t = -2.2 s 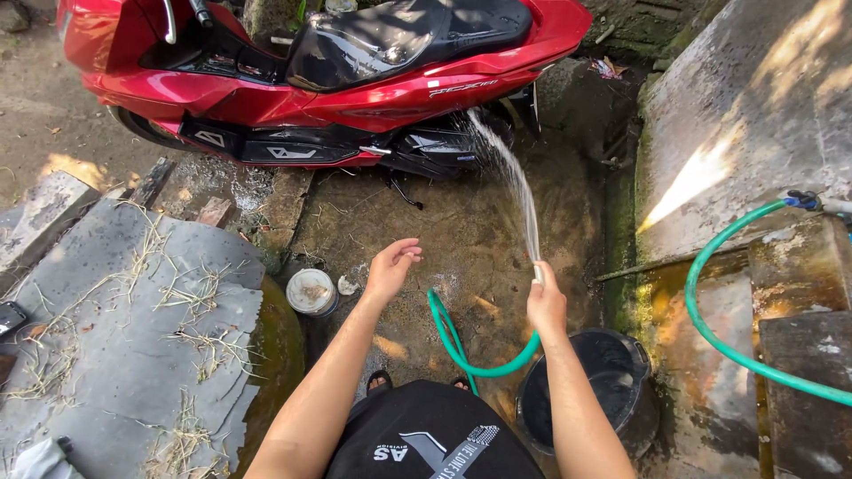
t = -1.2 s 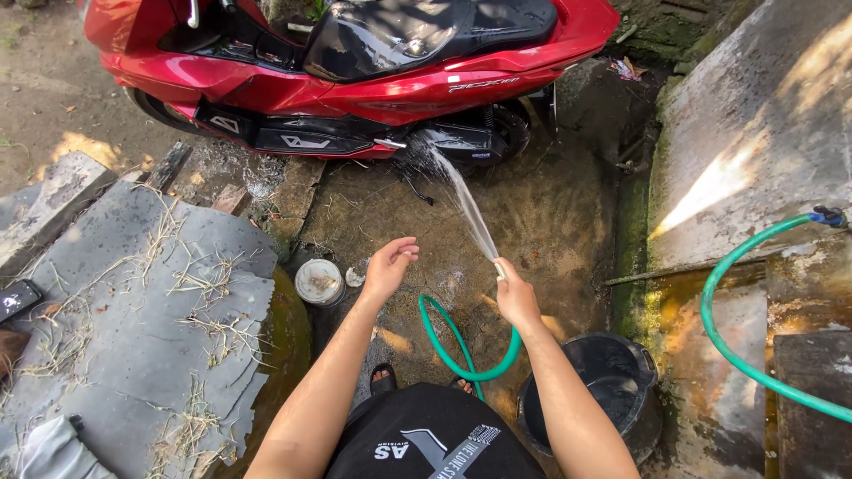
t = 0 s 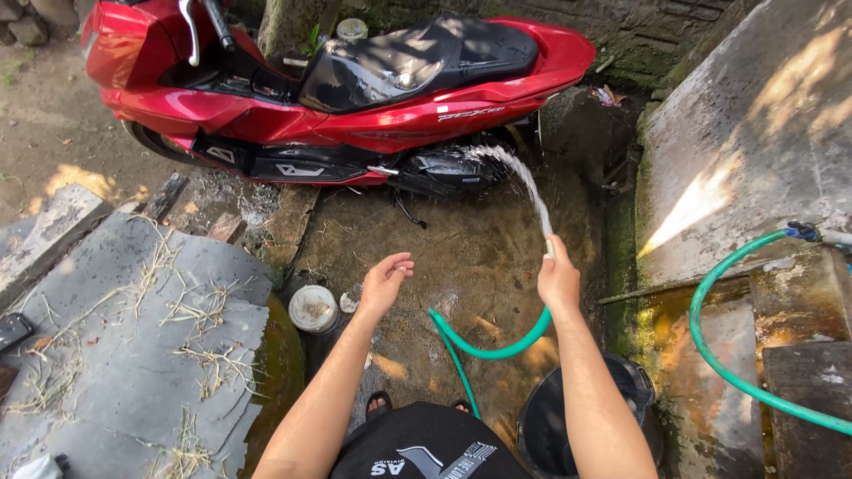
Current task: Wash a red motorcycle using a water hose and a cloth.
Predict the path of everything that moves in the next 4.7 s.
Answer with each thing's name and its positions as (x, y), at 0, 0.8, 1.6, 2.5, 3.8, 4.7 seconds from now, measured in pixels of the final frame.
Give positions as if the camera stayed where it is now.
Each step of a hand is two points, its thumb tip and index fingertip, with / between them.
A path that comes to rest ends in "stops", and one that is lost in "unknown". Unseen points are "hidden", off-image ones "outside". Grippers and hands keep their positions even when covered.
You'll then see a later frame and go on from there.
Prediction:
green water hose: (519, 347) (523, 320) (532, 259) (534, 188) (554, 136) (510, 110)
left hand: (402, 267)/(409, 254) (393, 249)/(400, 236) (415, 203)/(420, 190) (400, 147)/(404, 136) (428, 80)/(434, 73) (442, 76)/(444, 64)
right hand: (548, 260)/(552, 234) (572, 235)/(581, 213) (536, 173)/(535, 153) (518, 93)/(514, 80) (565, 53)/(566, 46) (498, 47)/(492, 44)

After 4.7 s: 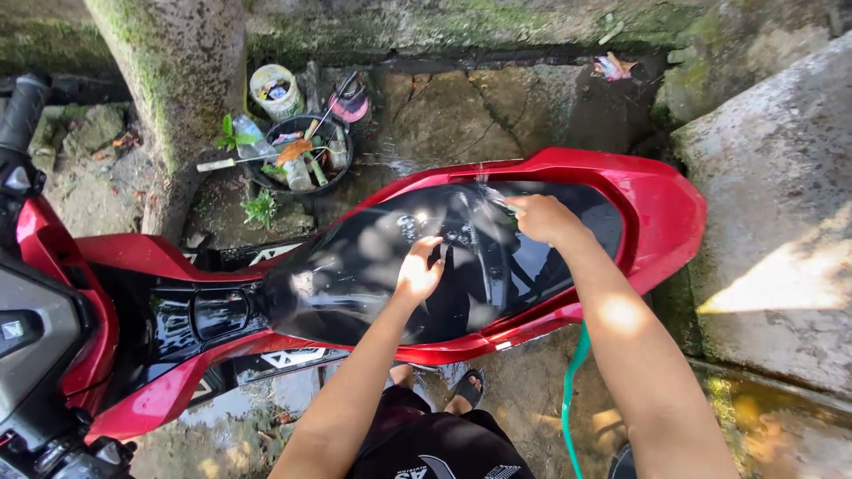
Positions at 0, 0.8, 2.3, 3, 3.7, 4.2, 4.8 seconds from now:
green water hose: (576, 362) (504, 338) (541, 396) (545, 418) (504, 399) (479, 422) outside
left hand: (441, 261)/(438, 238) (381, 265)/(378, 247) (460, 274)/(467, 258) (456, 269)/(466, 253) (361, 327)/(357, 310) (331, 371)/(323, 353) (295, 419)/(280, 400)
right hand: (521, 215)/(505, 200) (438, 224)/(425, 208) (550, 284)/(552, 257) (531, 307)/(525, 278) (428, 322)/(406, 301) (392, 349)/(368, 332) (342, 398)/(309, 389)

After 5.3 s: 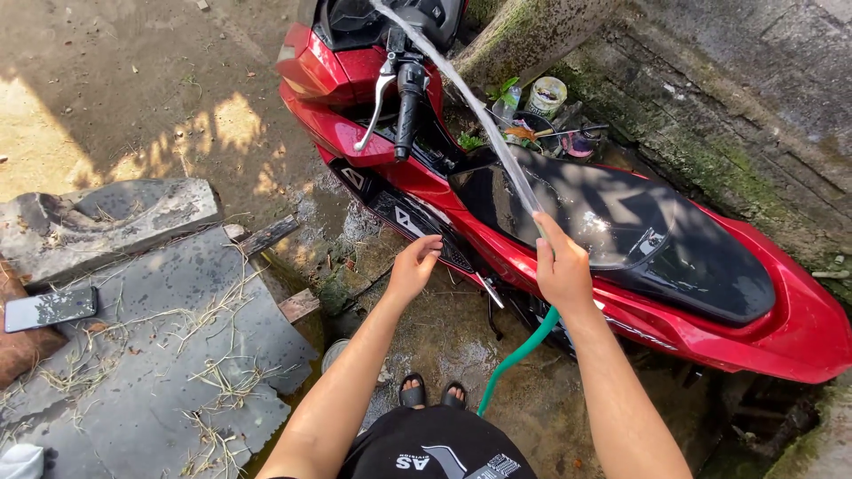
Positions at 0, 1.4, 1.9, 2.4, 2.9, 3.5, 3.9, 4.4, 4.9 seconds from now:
green water hose: (526, 347) (483, 428) (456, 444) (454, 443) (450, 447) (447, 442) (451, 440) stops
left hand: (436, 254)/(439, 238) (387, 317)/(389, 298) (365, 329)/(369, 310) stops
right hand: (540, 240)/(539, 213) (469, 303)/(466, 273) (441, 318)/(438, 287) (436, 319)/(433, 288) (434, 318)/(430, 285) (441, 296)/(437, 260) (448, 291)/(446, 255) (453, 290)/(451, 254) (458, 288)/(456, 253)

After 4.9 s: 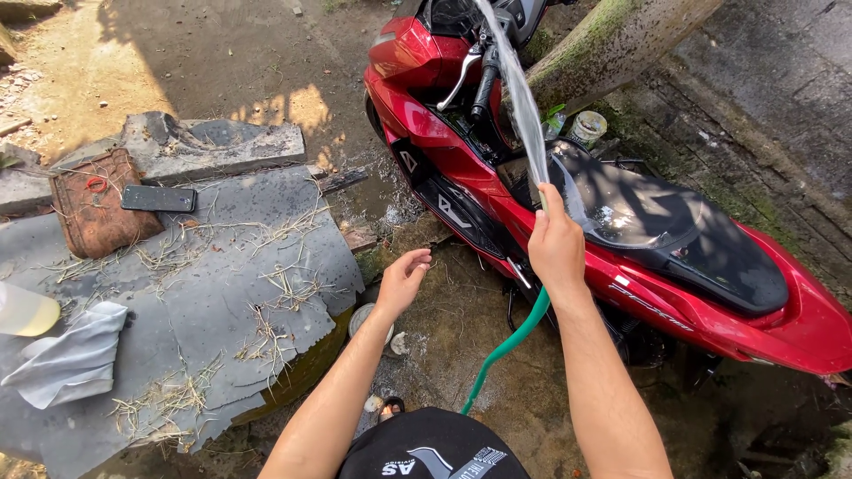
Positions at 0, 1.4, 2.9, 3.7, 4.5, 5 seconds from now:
green water hose: (516, 337) (529, 342) (537, 373) (538, 387) (535, 417) (528, 415)
left hand: (423, 266)/(427, 251) (433, 266)/(438, 251) (442, 271)/(447, 257) (437, 270)/(442, 256) (441, 270)/(448, 257) (430, 270)/(436, 256)
right hand: (539, 212)/(543, 182) (569, 219)/(577, 189) (547, 272)/(551, 245) (547, 291)/(549, 271) (548, 320)/(551, 300) (540, 318)/(542, 300)

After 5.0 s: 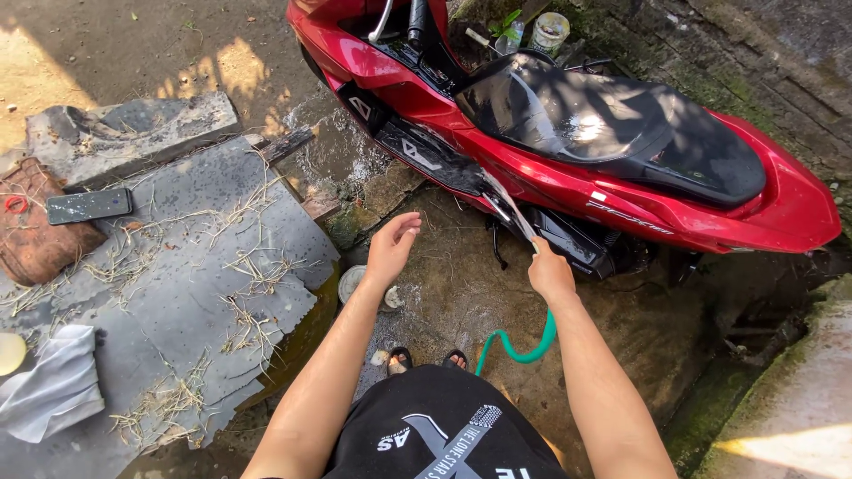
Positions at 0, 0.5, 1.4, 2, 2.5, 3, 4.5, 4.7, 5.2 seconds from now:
green water hose: (537, 353) (514, 316) (517, 310) (525, 314) (521, 303) (524, 322) (566, 425) (565, 453) outside
left hand: (413, 231)/(417, 215) (401, 230)/(405, 214) (399, 234)/(402, 218) (410, 230)/(414, 214) (412, 232)/(416, 216) (417, 233)/(422, 218) (513, 282)/(524, 270) (519, 294)/(532, 283) (517, 346)/(530, 334)
right hand: (535, 256)/(535, 238) (501, 220)/(498, 196) (521, 215)/(522, 189) (536, 222)/(541, 195) (540, 214)/(545, 186) (539, 231)/(545, 202) (651, 364)/(672, 347) (650, 395)/(675, 378) (635, 430)/(657, 408)

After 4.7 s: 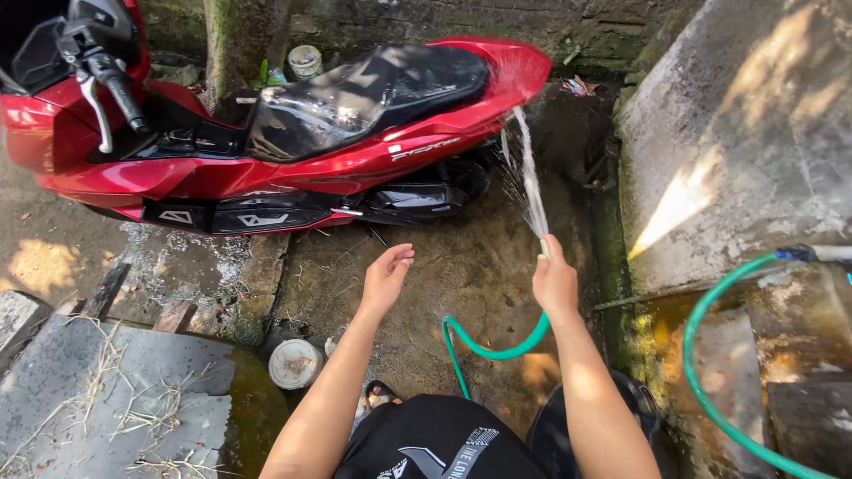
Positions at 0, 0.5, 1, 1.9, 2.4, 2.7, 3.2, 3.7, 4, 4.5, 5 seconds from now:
green water hose: (520, 349) (537, 379) (527, 404) (489, 470) outside outside outside outside outside outside outside
left hand: (405, 261)/(409, 245) (430, 301)/(434, 284) (403, 330)/(404, 313) (376, 369)/(380, 350) (390, 379)/(393, 358) (399, 381)/(402, 361) (400, 383)/(403, 363) (402, 384)/(405, 364) (405, 383)/(409, 363) (402, 384)/(405, 364) (382, 393)/(385, 374)
right hand: (541, 259)/(546, 234) (549, 291)/(551, 264) (533, 313)/(534, 289) (501, 369)/(504, 343) (504, 382)/(503, 354) (508, 385)/(506, 356) (509, 390)/(507, 363) (512, 398)/(509, 370) (507, 402)/(503, 375) (466, 413)/(458, 384) (465, 408)/(460, 382)

